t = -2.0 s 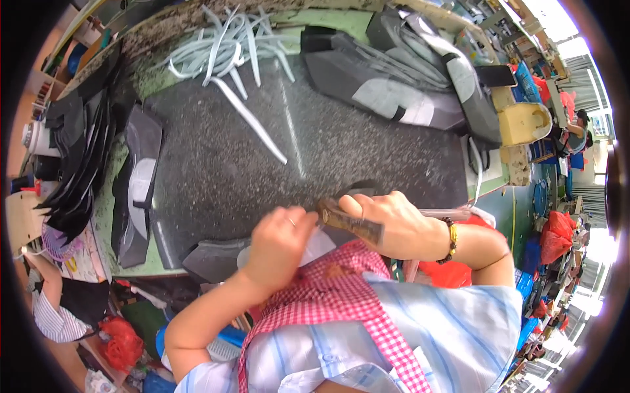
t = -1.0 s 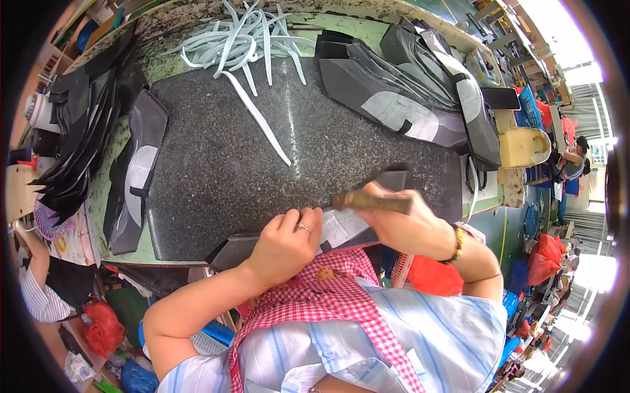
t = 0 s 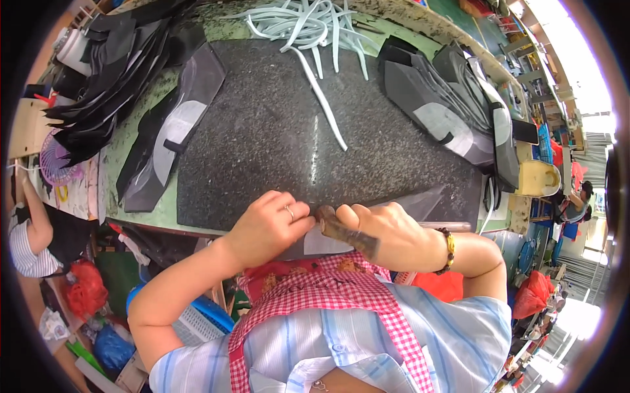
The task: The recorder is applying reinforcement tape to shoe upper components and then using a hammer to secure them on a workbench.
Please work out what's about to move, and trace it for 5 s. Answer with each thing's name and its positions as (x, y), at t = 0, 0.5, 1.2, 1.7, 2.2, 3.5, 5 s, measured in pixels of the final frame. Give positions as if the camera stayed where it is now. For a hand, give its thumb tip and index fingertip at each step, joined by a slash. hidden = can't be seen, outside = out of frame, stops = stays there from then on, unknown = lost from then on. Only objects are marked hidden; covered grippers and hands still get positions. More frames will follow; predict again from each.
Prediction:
hammer with wooden handle: (346, 232) (392, 194) (366, 200) (377, 168) (516, 144) (445, 180) (405, 220)
gray shoe upper with light patch: (327, 239) (362, 219) (357, 223) (366, 220) (157, 109) (172, 131) (172, 131)
gray shoe upper with light patch: (441, 123) (441, 123) (441, 123) (441, 123) (441, 123) (325, 230) (341, 242)
left hand: (301, 228)/(305, 221) (314, 223)/(319, 216) (298, 230)/(298, 217) (340, 244)/(344, 220) (139, 176)/(139, 149) (307, 223)/(268, 220) (349, 226)/(356, 214)
right hand: (354, 226)/(334, 212) (374, 216)/(358, 200) (348, 214)/(346, 201) (355, 189)/(348, 169) (495, 137)/(501, 138) (426, 185)/(427, 175) (393, 226)/(395, 213)

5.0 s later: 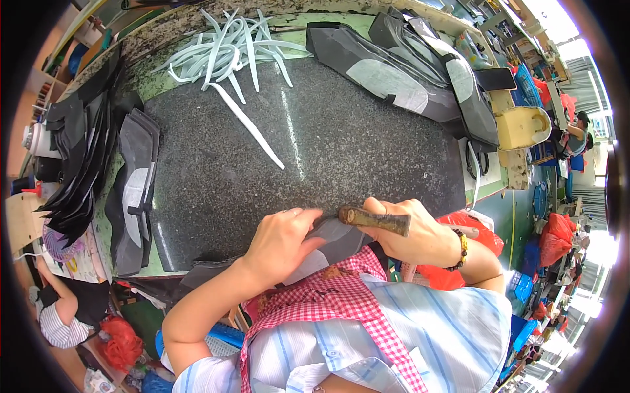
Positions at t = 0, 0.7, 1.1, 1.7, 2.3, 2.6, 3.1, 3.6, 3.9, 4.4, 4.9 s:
hammer with wooden handle: (374, 220) (365, 231) (384, 195) (369, 189) (352, 218) (342, 217) (323, 238) (370, 187) (349, 207) (330, 228) (314, 242)
gray shoe upper with light patch: (307, 259) (277, 268) (321, 237) (322, 236) (309, 245) (312, 248) (303, 259) (341, 226) (334, 232) (330, 234) (330, 226)
left hand: (318, 238)/(322, 224) (318, 245)/(324, 222) (316, 229)/(315, 206) (313, 235)/(318, 213) (290, 245)/(295, 228) (289, 253)/(297, 232) (284, 253)/(286, 244) (303, 242)/(308, 226) (290, 250)/(298, 230) (272, 259)/(277, 245) (272, 260)/(268, 253)
right hand: (363, 229)/(362, 215) (361, 228)/(343, 212) (370, 206)/(366, 193) (357, 215)/(344, 203) (345, 230)/(338, 214) (335, 224)/(320, 214) (318, 238)/(304, 227) (355, 210)/(337, 196) (337, 229)/(324, 210) (330, 250)/(309, 225) (312, 257)/(291, 233)

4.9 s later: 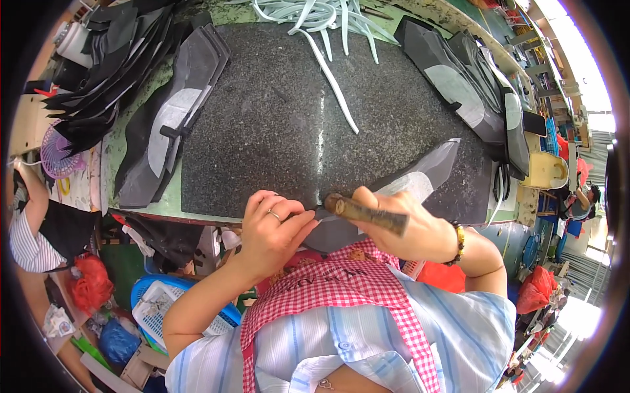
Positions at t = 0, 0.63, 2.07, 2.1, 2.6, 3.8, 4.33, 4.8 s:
hammer with wooden handle: (365, 213) (368, 177) (566, 166) (571, 171) (574, 164) (501, 151) (461, 139) (464, 144)
gray shoe upper with light patch: (384, 201) (397, 198) (167, 106) stops
gray shoe upper with light patch: (456, 93) (456, 93) (450, 90) (448, 89) (489, 80) (423, 162) (433, 155) (428, 155)
gray shoe upper with light patch: hidden hidden hidden hidden hidden (426, 151) (426, 137) (428, 146)
stack of gray shoe uppers: (500, 98) (500, 98) (518, 112) (521, 116) (511, 136) (496, 126) stops
left hand: (310, 224)/(310, 216) (332, 236)/(329, 212) (436, 136)/(454, 104) (437, 136)/(456, 104) (512, 142)/(548, 107) (409, 174)/(425, 139) (422, 177)/(444, 155) (433, 189)/(448, 179)
right hand: (357, 229)/(346, 199) (355, 188)/(357, 172) (547, 153)/(554, 154) (554, 158)/(561, 158) (567, 151)/(567, 154) (476, 157)/(481, 137) (451, 155)/(456, 141) (457, 160)/(460, 146)

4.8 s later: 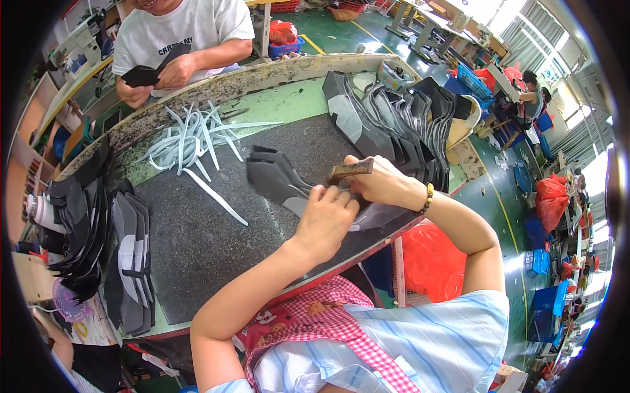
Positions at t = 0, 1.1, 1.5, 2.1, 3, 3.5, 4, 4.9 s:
hammer with wooden handle: (351, 170) (340, 264) (334, 236) (325, 253) (332, 228) (315, 218) (302, 231) (288, 232)
gray shoe upper with light patch: (315, 204) (271, 295) (272, 291) (269, 296) (289, 269) (296, 266) (292, 272) (297, 262)
gray shoe upper with light patch: (320, 195) (334, 163) stops
left hand: (345, 224)/(348, 210) (302, 247)/(301, 239) (296, 257)/(302, 246) (291, 277)/(290, 262) (281, 266)/(271, 251) (279, 281)/(276, 259) (269, 284)/(267, 274) (269, 282)/(269, 274)
right hand: (354, 186)/(348, 175) (332, 272)/(332, 261) (327, 243)/(325, 233) (321, 256)/(309, 245) (325, 240)/(318, 233) (305, 241)/(292, 234) (295, 256)/(280, 248) (283, 252)/(271, 241)

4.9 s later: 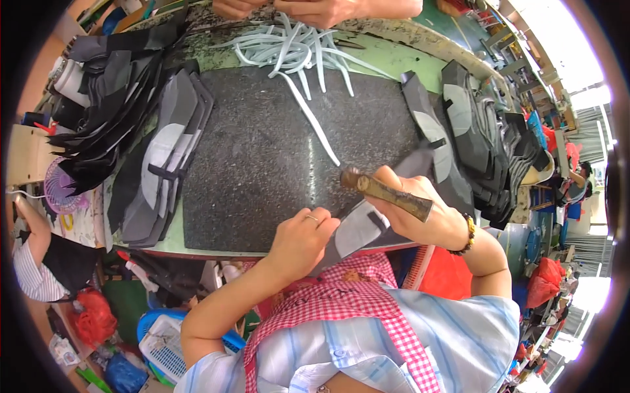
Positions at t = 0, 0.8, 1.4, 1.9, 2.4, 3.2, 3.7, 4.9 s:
hammer with wooden handle: (386, 194) (358, 233) (343, 235) (332, 239) (481, 164) (478, 239) (401, 225) (392, 234)
gray shoe upper with light patch: (362, 224) (373, 209) (372, 205) (374, 203) (332, 174) (169, 155) stops
gray shoe upper with light patch: (435, 143) (435, 143) (435, 143) (435, 143) (435, 143) (396, 223) (324, 231) (310, 239)
left hand: (326, 234)/(331, 226) (303, 247)/(313, 232) (304, 253)/(299, 242) (307, 253)/(301, 240) (283, 196)/(288, 155) (426, 259)/(437, 192) (324, 237)/(292, 224) (322, 218)/(320, 200)
right hand: (368, 211)/(363, 195) (354, 240)/(339, 222) (338, 238)/(326, 224) (327, 243)/(317, 229) (463, 163)/(467, 149) (441, 244)/(463, 224) (387, 234)/(396, 218) (381, 243)/(376, 225)

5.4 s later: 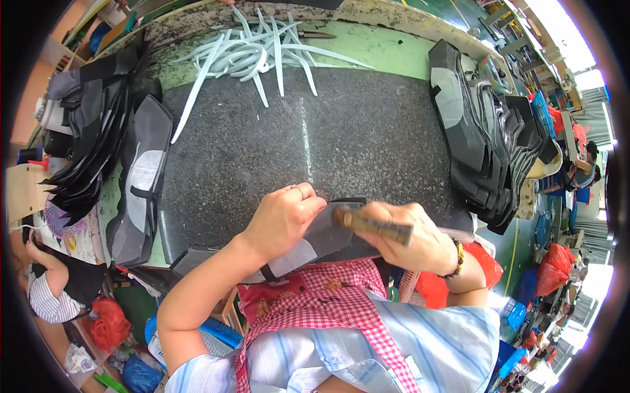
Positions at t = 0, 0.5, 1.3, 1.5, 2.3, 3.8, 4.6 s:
hammer with wooden handle: (373, 225) (365, 204) (337, 218) (326, 229) (376, 189) (299, 225) (276, 246)
gray shoe upper with light patch: (281, 257) (283, 252) (280, 251) (288, 256) (328, 227) (298, 250) (291, 253)
left hand: (317, 211)/(320, 204) (309, 229)/(312, 206) (286, 243)/(291, 225) (294, 245)/(295, 232) (308, 233)/(313, 211) (259, 252)/(258, 249) (243, 255)/(241, 248)
right hand: (360, 236)/(350, 219) (355, 216)/(354, 202) (334, 227)/(328, 210) (326, 232)/(313, 216) (364, 201)/(357, 192) (292, 248)/(275, 229) (269, 258)/(265, 243)

